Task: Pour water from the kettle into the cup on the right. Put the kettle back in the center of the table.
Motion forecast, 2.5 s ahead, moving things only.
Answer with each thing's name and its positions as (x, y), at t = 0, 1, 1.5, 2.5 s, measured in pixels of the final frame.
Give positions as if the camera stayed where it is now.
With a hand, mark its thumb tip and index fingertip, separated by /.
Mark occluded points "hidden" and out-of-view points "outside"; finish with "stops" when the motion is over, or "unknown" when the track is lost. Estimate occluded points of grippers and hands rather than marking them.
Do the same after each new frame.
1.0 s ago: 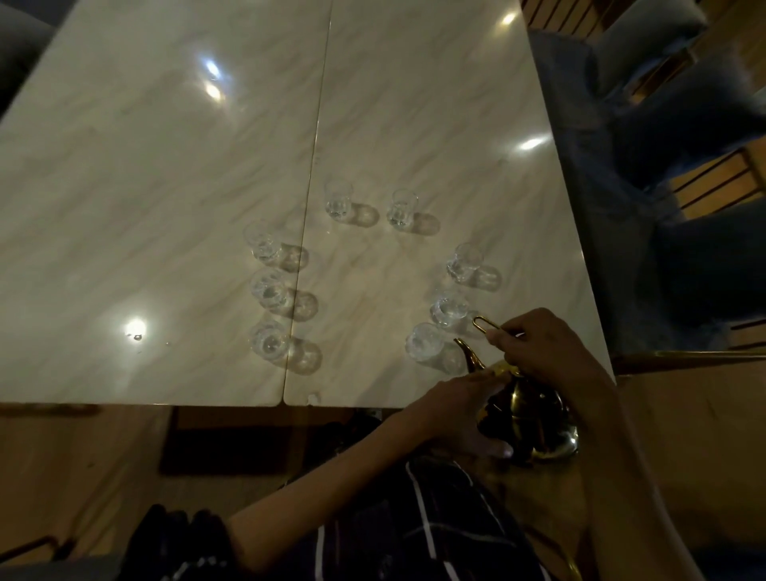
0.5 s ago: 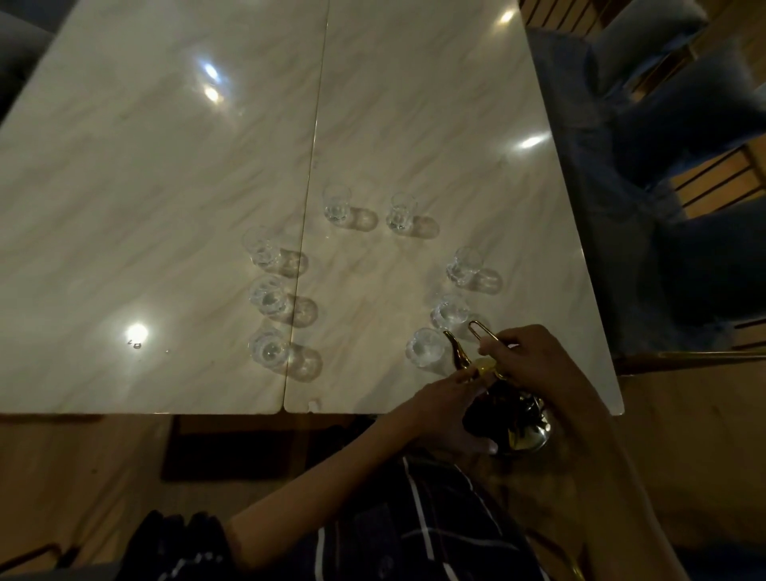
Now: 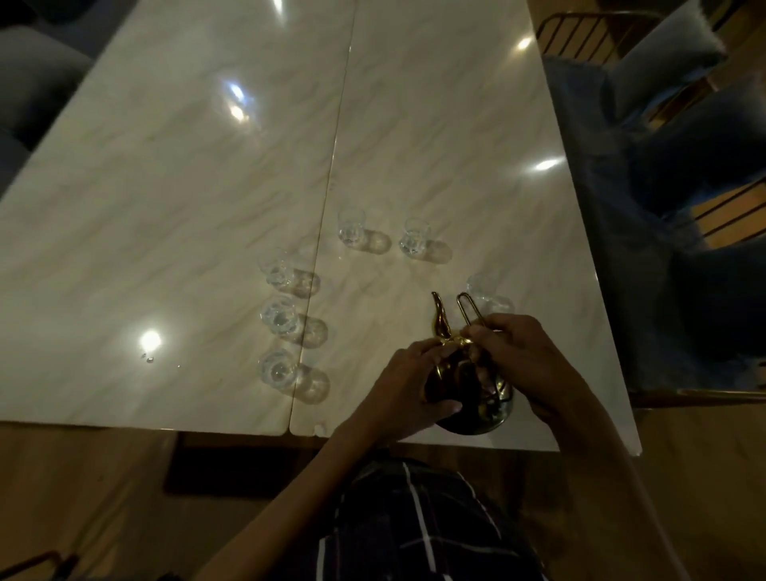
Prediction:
gold metal kettle: (469, 386) (381, 304) (377, 284) (369, 298)
left hand: (458, 400)/(456, 341) (377, 327)/(371, 291) (367, 316)/(371, 276) (243, 369)/(224, 359)
right hand: (474, 329)/(463, 341) (380, 285)/(377, 290) (376, 269)/(375, 275) (294, 283)/(293, 250)

